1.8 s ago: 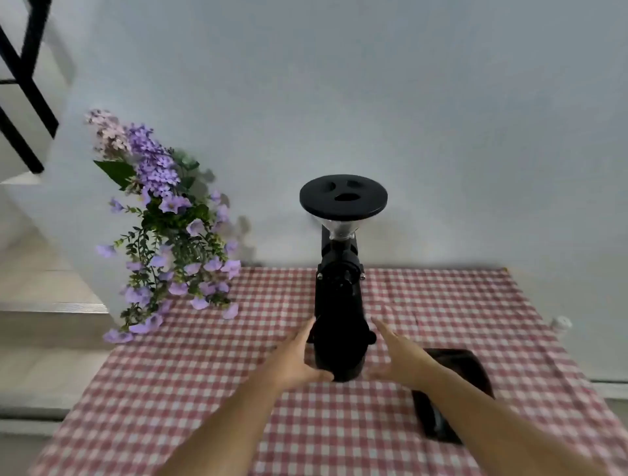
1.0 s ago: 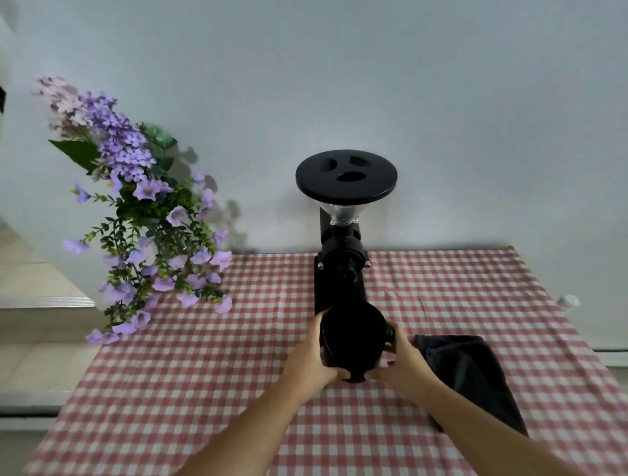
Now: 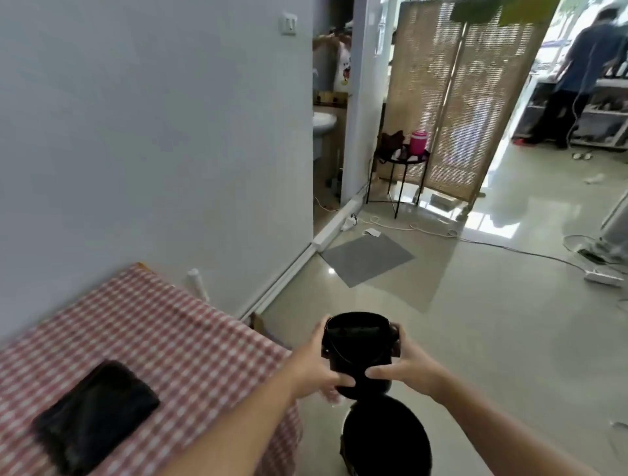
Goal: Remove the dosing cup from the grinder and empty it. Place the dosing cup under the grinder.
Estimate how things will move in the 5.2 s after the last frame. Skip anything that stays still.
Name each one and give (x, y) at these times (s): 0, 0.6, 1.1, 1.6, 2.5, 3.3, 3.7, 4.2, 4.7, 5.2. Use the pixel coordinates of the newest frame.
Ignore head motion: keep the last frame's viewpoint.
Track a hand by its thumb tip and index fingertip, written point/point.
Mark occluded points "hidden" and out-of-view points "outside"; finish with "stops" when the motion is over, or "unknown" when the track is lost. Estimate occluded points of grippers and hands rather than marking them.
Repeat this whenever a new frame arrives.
black dosing cup: (359, 353) (393, 417) (398, 437) (402, 431) (400, 401) (255, 325) outside outside outside outside
left hand: (355, 384)/(331, 313) (398, 402)/(371, 386) (395, 412)/(376, 413) (399, 408)/(379, 415) (403, 397)/(379, 370) (265, 354)/(217, 298) outside outside outside (63, 418)/(38, 390)
right hand: (367, 378)/(376, 329) (396, 402)/(409, 404) (403, 413)/(412, 428) (407, 409)/(410, 425) (403, 408)/(419, 387) (270, 359)/(265, 285) outside outside outside (98, 392)/(107, 358)

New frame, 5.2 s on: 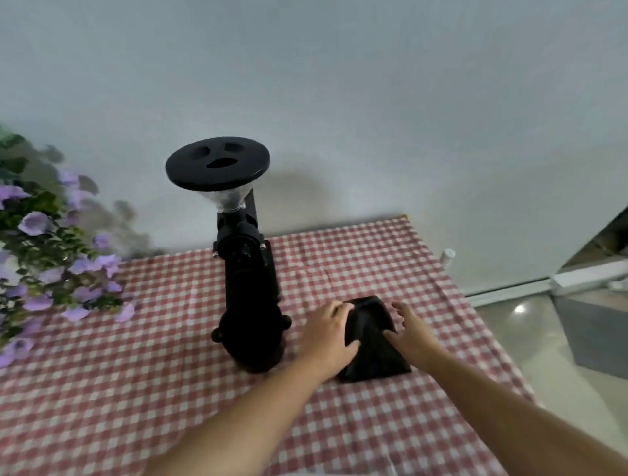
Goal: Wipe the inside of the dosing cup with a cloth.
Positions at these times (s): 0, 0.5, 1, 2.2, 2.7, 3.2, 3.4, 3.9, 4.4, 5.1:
dark cloth: (371, 340) (364, 339) (374, 305) (265, 313) (265, 312) (276, 326) (275, 320) (273, 315) (274, 308) (279, 310)
left hand: (360, 334)/(349, 298) (359, 337)/(332, 324) (350, 314)/(342, 308) (245, 351)/(221, 305) (251, 354)/(224, 303) (266, 360)/(228, 303) (263, 362)/(238, 294) (267, 357)/(233, 295) (269, 348)/(232, 292) (270, 347)/(233, 294)
right hand: (383, 330)/(392, 303) (377, 330)/(383, 334) (388, 279)/(384, 279) (254, 333)/(238, 319) (263, 352)/(237, 320) (278, 331)/(256, 305) (285, 334)/(255, 307) (293, 372)/(260, 342) (275, 331)/(250, 312) (283, 317)/(253, 310)

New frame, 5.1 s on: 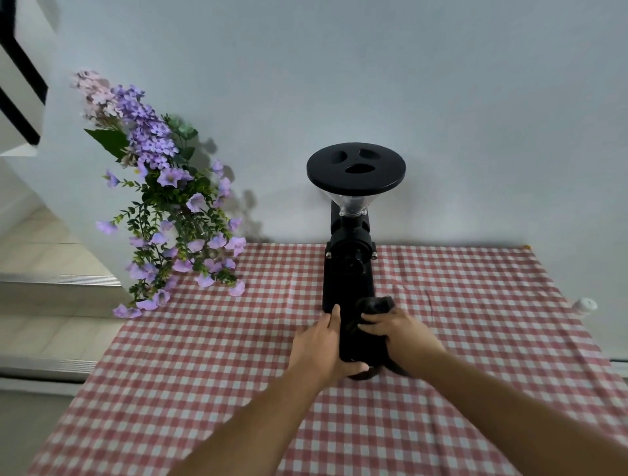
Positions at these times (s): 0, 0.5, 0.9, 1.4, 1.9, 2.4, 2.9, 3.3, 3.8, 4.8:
dark cloth: (378, 322) (376, 337) (381, 334) (382, 335) (382, 324) (378, 317) (384, 350) (385, 347) (375, 359) (372, 338)
right hand: (383, 331)/(354, 316) (372, 346)/(345, 331) (383, 340)/(354, 322) (393, 344)/(361, 327) (389, 340)/(358, 320) (377, 344)/(351, 316) (370, 333)/(356, 315) (372, 328)/(357, 315) (365, 319)/(374, 315) (370, 316)/(360, 303)

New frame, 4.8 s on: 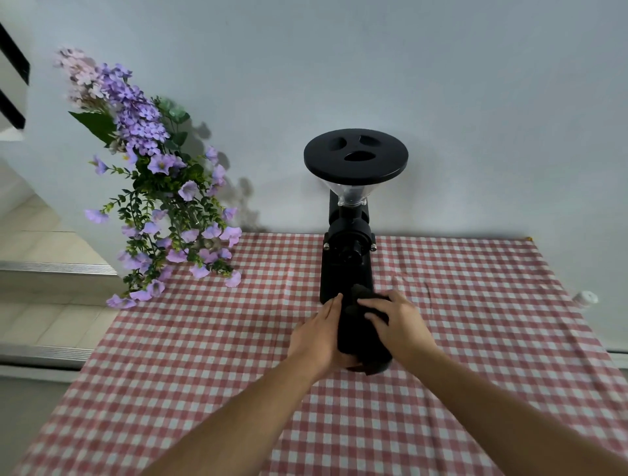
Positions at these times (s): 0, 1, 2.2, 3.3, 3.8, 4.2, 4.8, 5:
dark cloth: (370, 332) (367, 340) (387, 328) (383, 373) (389, 351) (388, 344) (374, 342) (383, 327)
left hand: (363, 355)/(339, 286) (364, 356)/(340, 286) (363, 354)/(342, 284) (370, 358)/(350, 284) stops
right hand: (369, 310)/(358, 296) (366, 350)/(344, 306) (386, 317)/(374, 296) (381, 350)/(374, 331) (392, 345)/(377, 324) (388, 332)/(372, 316) (372, 330)/(354, 312) (387, 314)/(374, 292)

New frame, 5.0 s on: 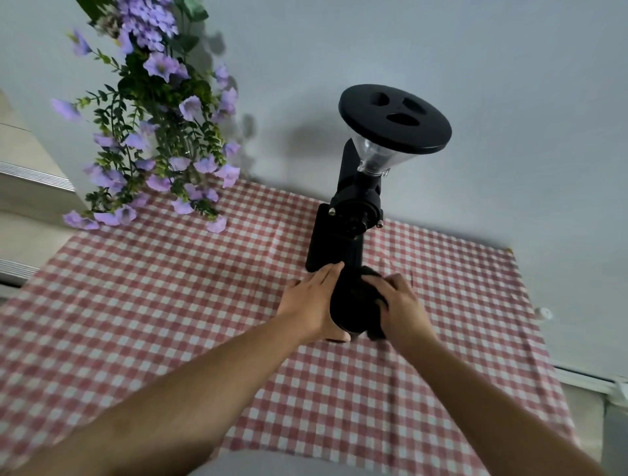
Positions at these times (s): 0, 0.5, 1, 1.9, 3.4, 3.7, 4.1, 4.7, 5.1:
dark cloth: (371, 305) (372, 319) (365, 320) (377, 313) (361, 327) (381, 303) (379, 354) (393, 355) (397, 343)
left hand: (351, 333)/(340, 257) (340, 325)/(341, 256) (336, 323)/(340, 255) (351, 333)/(341, 257) (353, 333)/(333, 265) (351, 332)/(332, 261) (353, 334)/(339, 263) (357, 339)/(353, 256) (347, 321)/(360, 260)
right hand: (378, 293)/(369, 269) (376, 311)/(370, 285) (364, 319)/(360, 290) (377, 317)/(368, 285) (360, 326)/(339, 306) (389, 294)/(375, 274) (383, 335)/(368, 313) (410, 341)/(401, 318) (406, 321)/(405, 310)

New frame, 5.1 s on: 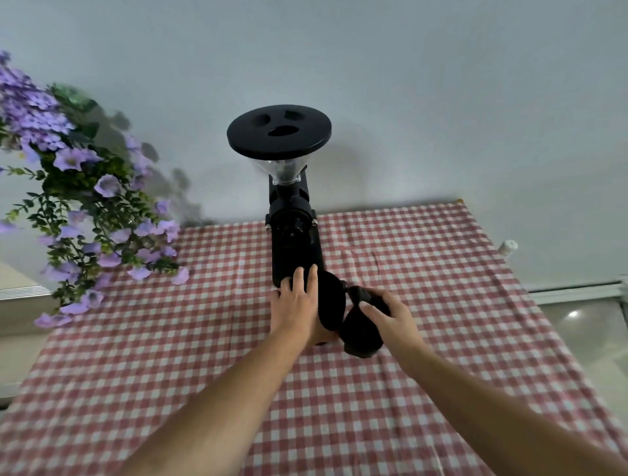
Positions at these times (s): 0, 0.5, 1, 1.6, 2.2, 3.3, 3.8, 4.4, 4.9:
black dosing cup: (325, 305) (325, 314) (328, 311) (322, 314) (320, 313) (317, 316) (316, 319) (314, 319) (305, 320)
dark cloth: (362, 322) (367, 309) (361, 310) (356, 336) (350, 306) (346, 320) (348, 336) (349, 322) (347, 353)
left hand: (320, 319)/(311, 260) (316, 335)/(328, 266) (353, 334)/(316, 264) (325, 348)/(330, 271) (333, 339)/(322, 270) (334, 343)/(321, 287) (337, 339)/(327, 277) (323, 345)/(328, 281) (313, 350)/(320, 287)
right hand: (363, 300)/(360, 290) (374, 296)/(370, 284) (364, 298)/(354, 287) (360, 320)/(349, 306) (351, 284)/(339, 271) (349, 310)/(340, 294) (348, 334)/(345, 321) (356, 317)/(351, 302) (346, 344)/(335, 325)

